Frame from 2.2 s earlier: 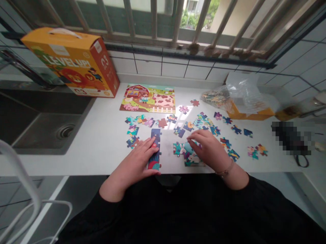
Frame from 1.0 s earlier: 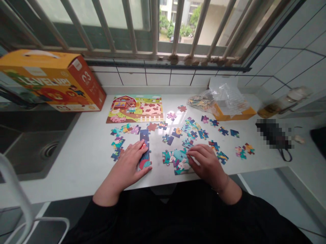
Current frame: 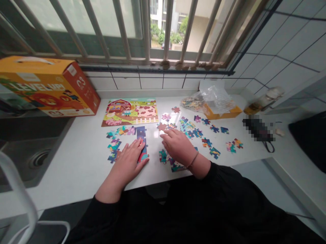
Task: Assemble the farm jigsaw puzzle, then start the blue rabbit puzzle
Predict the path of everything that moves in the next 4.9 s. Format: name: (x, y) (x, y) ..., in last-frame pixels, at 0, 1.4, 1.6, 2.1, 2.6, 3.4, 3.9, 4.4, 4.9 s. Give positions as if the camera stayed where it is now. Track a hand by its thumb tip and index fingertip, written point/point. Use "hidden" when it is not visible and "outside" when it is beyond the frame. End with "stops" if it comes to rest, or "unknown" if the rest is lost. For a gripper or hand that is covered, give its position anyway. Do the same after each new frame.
left hand: (147, 158)/(145, 144) (193, 229)/(204, 195) (160, 167)/(161, 162) (120, 156)/(111, 151) (112, 155)/(109, 149) (115, 153)/(114, 148) (116, 153)/(114, 150) (116, 154)/(115, 151) (123, 158)/(124, 156)
right hand: (164, 142)/(161, 139) (218, 145)/(216, 148) (218, 144)/(216, 148) (218, 144)/(216, 148) (222, 144)/(218, 144) (280, 153)/(291, 147) (210, 136)/(208, 132) (184, 132)/(186, 128) (185, 131)/(186, 130)

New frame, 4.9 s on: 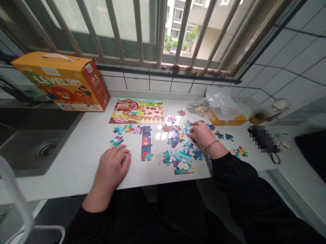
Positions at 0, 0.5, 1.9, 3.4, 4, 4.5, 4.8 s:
teal leafy corner puzzle piece: (193, 130) (191, 128) (147, 169) stops
left hand: (128, 155)/(129, 154) (128, 155)/(129, 155) (145, 168)/(148, 163) (147, 169)/(148, 160) (149, 176)/(146, 164) (149, 178)/(143, 163) (149, 179)/(142, 165)
right hand: (189, 135)/(190, 134) (188, 135)/(189, 134) (169, 156)/(169, 154) (190, 148)/(193, 146) stops

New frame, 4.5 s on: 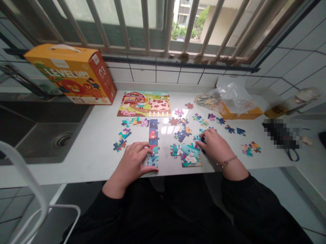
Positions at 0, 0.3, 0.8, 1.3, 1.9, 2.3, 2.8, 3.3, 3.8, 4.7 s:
blue leafy edge puzzle piece: (197, 139) (197, 139) (197, 139) (197, 139) (197, 139) (198, 139) (195, 139) (174, 157) (162, 161) (165, 160)
left hand: (157, 169)/(151, 155) (157, 170)/(150, 157) (156, 165)/(150, 154) (157, 164)/(153, 152) (158, 165)/(154, 154) (154, 159)/(154, 156) (154, 160)/(153, 158) (153, 160)/(154, 158) (156, 164)/(155, 157) (156, 166)/(157, 164)
right hand: (198, 141)/(201, 139) (198, 142)/(201, 140) (198, 142)/(201, 140) (198, 142)/(201, 139) (198, 142)/(201, 140) (202, 139)/(203, 137) (196, 140)/(196, 135) (178, 156)/(172, 146) (163, 155)/(159, 156) (182, 145)/(179, 146)

